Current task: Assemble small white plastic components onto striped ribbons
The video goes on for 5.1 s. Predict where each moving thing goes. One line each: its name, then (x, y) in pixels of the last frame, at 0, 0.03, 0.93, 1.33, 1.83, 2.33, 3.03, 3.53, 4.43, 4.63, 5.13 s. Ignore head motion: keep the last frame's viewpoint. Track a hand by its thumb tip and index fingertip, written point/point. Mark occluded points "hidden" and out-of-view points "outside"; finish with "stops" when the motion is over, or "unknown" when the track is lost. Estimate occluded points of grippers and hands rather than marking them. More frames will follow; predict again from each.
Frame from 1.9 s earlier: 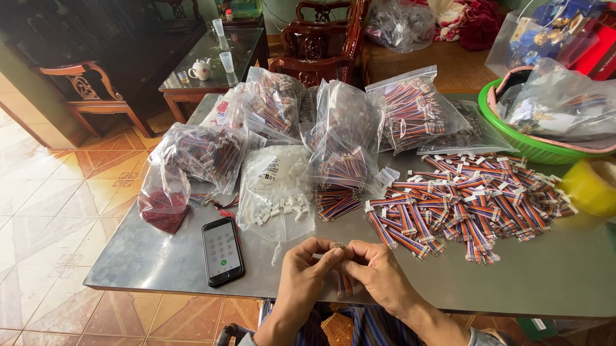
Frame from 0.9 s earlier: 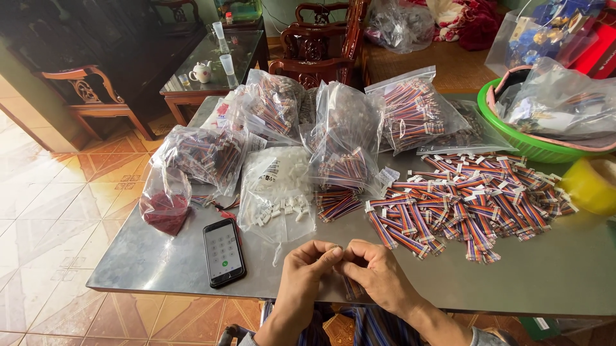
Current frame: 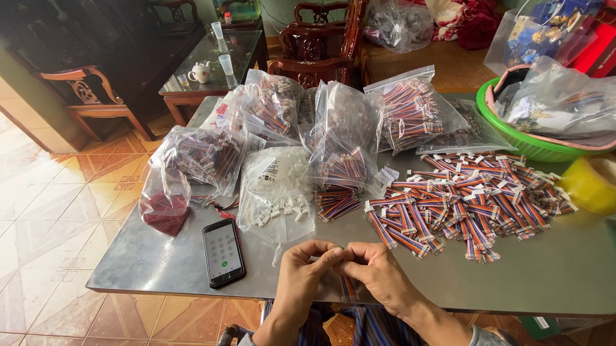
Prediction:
striped ribbon cable: (346, 273) (345, 273) (345, 247) (348, 249) (351, 249) (344, 250) (347, 250) (345, 251) (348, 256) stops
small white plastic connector: hidden hidden hidden hidden (322, 241) (330, 244) (333, 247) (332, 248) (336, 254) stops
left hand: (342, 251)/(341, 256) (342, 252)/(341, 257) (311, 229)/(303, 222) (309, 227)/(305, 219) (325, 243)/(324, 236) (325, 241)/(334, 232) (328, 242)/(337, 237) (327, 242)/(336, 238) (331, 253)/(338, 245) stops
right hand: (334, 262)/(343, 274) (333, 262)/(343, 274) (339, 244)/(340, 254) (340, 247)/(343, 257) (344, 247)/(343, 256) (341, 249)/(340, 256) (342, 251)/(350, 266) (342, 251)/(348, 263) (343, 254)/(347, 265) (344, 253)/(345, 260) (341, 260)/(347, 268)

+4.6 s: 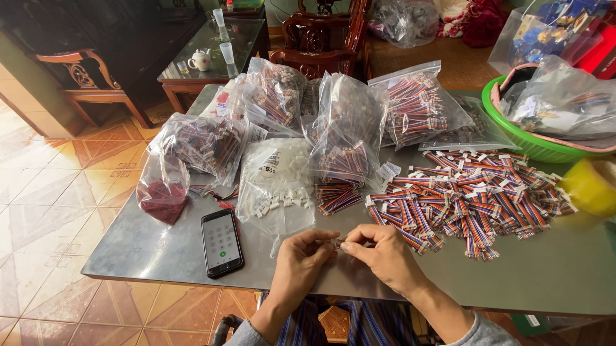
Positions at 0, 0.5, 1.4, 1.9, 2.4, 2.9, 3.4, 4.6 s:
striped ribbon cable: (347, 245) (348, 247) (345, 248) (348, 246) (394, 225) (398, 223) (392, 232) (392, 232)
small white plastic connector: (335, 244) (335, 245) (336, 241) (336, 240) (378, 216) (383, 212) (373, 219) (373, 219)
striped ribbon cable: hidden hidden hidden hidden hidden (334, 202) (336, 227) (348, 242)
left hand: (332, 245)/(339, 238) (332, 245)/(340, 238) (334, 240)/(335, 251) (332, 234)/(331, 251) (346, 224)/(339, 205) (317, 220)/(325, 213) (337, 242)/(329, 223) (345, 259)/(335, 223)
right hand: (344, 245)/(344, 252) (340, 251)/(346, 259) (337, 244)/(340, 255) (337, 246)/(341, 257) (377, 224)/(392, 231) (385, 221)/(399, 227) (384, 215)/(393, 201) (341, 253)/(341, 254)

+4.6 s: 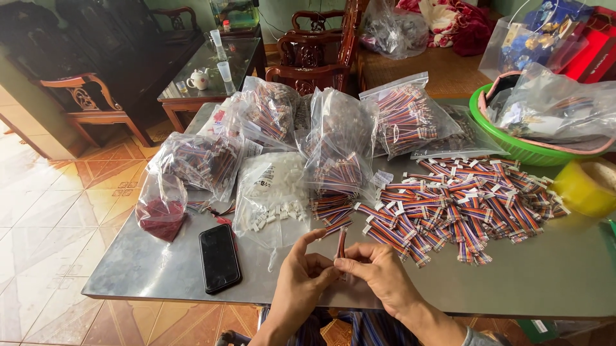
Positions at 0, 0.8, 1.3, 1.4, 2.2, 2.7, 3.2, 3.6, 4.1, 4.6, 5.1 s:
striped ribbon cable: (342, 253) (342, 278) (346, 279) (346, 276) (342, 255) (346, 250) (342, 254) stops
small white plastic connector: hidden hidden hidden hidden hidden (318, 247) (327, 248) (330, 251) (335, 257) stops
left hand: (339, 270)/(328, 234) (339, 259)/(336, 262) (341, 258)/(337, 263) (338, 256)/(334, 261) (278, 232)/(278, 219) (321, 249)/(321, 247) (322, 247)/(328, 239) (324, 249)/(331, 243) (329, 256)/(335, 247) stops
right hand: (335, 263)/(335, 265) (331, 267)/(334, 277) (338, 268)/(346, 281) (336, 266)/(348, 279) (337, 254)/(341, 263) (340, 249)/(346, 260) (337, 255)/(335, 259) (339, 254)/(341, 264) (342, 258)/(345, 270) (344, 259)/(349, 271) (341, 257)/(343, 265)

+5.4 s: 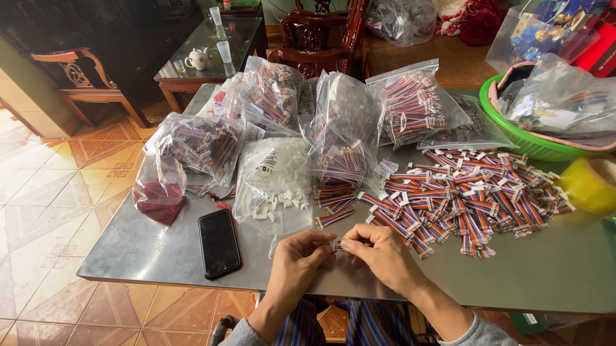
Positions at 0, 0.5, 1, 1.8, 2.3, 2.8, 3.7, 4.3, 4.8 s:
striped ribbon cable: (346, 246) (347, 248) (346, 246) (345, 246) (348, 248) (351, 246) (415, 225) (407, 240) (407, 240)
small white plastic connector: (335, 245) (335, 246) (334, 245) (333, 241) (334, 240) (333, 236) (390, 215) (383, 221) (383, 221)
striped ribbon cable: (335, 216) (335, 216) (335, 216) (335, 216) (335, 216) (335, 216) (342, 207) (342, 235) (348, 245)
left hand: (331, 247)/(336, 239) (331, 248)/(338, 239) (331, 246)/(337, 237) (330, 236)/(330, 249) (332, 239)/(332, 255) (329, 233)/(329, 251) (316, 232)/(329, 208) (342, 255)/(326, 222) (349, 265)/(334, 223)
right hand: (344, 243)/(344, 255) (340, 253)/(345, 261) (339, 249)/(344, 256) (337, 248)/(338, 248) (337, 245)/(338, 254) (334, 243)/(339, 256) (391, 225)/(404, 224) (339, 247)/(340, 252) (343, 244)/(344, 247)

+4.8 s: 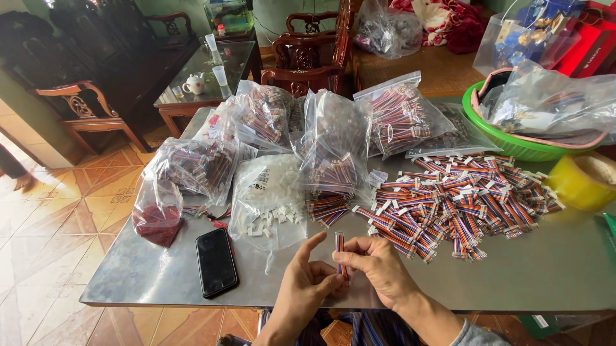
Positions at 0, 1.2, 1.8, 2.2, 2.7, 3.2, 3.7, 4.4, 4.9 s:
striped ribbon cable: (341, 257) (341, 272) (334, 253) (337, 255) (343, 252) (340, 253) (342, 254) stops
small white plastic connector: hidden hidden hidden hidden (315, 247) (325, 248) (329, 252) (330, 256) (330, 257)
left hand: (342, 276)/(326, 235) (331, 254)/(329, 260) (268, 235)/(277, 224) (280, 228)/(275, 230) (317, 247)/(319, 247) (320, 247)/(327, 239) (323, 249)/(332, 243) (327, 261)/(334, 250) (325, 262)/(335, 251)
right hand: (335, 256)/(337, 259) (329, 261)/(336, 274) (330, 251)/(331, 260) (331, 253)/(332, 261) (337, 252)/(341, 262) (335, 253)/(337, 262) (337, 253)/(341, 266) (342, 257)/(347, 269) (337, 260)/(343, 269)

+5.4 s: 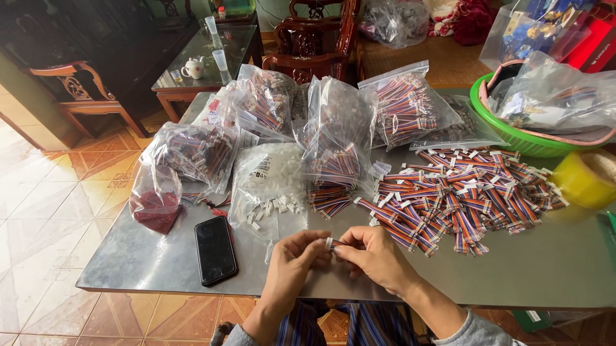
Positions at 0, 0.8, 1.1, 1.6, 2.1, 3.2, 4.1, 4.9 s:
striped ribbon cable: (344, 245) (339, 248) (341, 248) (392, 219) (393, 219) (386, 229) stops
small white plastic connector: (329, 244) (327, 243) (330, 243) (375, 213) (375, 213) (367, 216) stops
striped ribbon cable: hidden hidden hidden (334, 194) (340, 194) (338, 236) (344, 252) (337, 268)
striped ribbon cable: hidden hidden (339, 206) (345, 208) (341, 200) (339, 221) stops
left hand: (323, 240)/(331, 235) (324, 237)/(325, 252) (328, 241)/(329, 255) (335, 228)/(332, 228) (326, 214)/(335, 205) (334, 254)/(337, 255) (337, 252)/(338, 252) (332, 249)/(330, 246)
right hand: (335, 249)/(337, 256) (329, 251)/(334, 258) (330, 250)/(334, 260) (378, 220)/(391, 220) (380, 220)/(392, 220) (334, 250)/(333, 250) (338, 244)/(340, 247) (330, 256)/(337, 268)

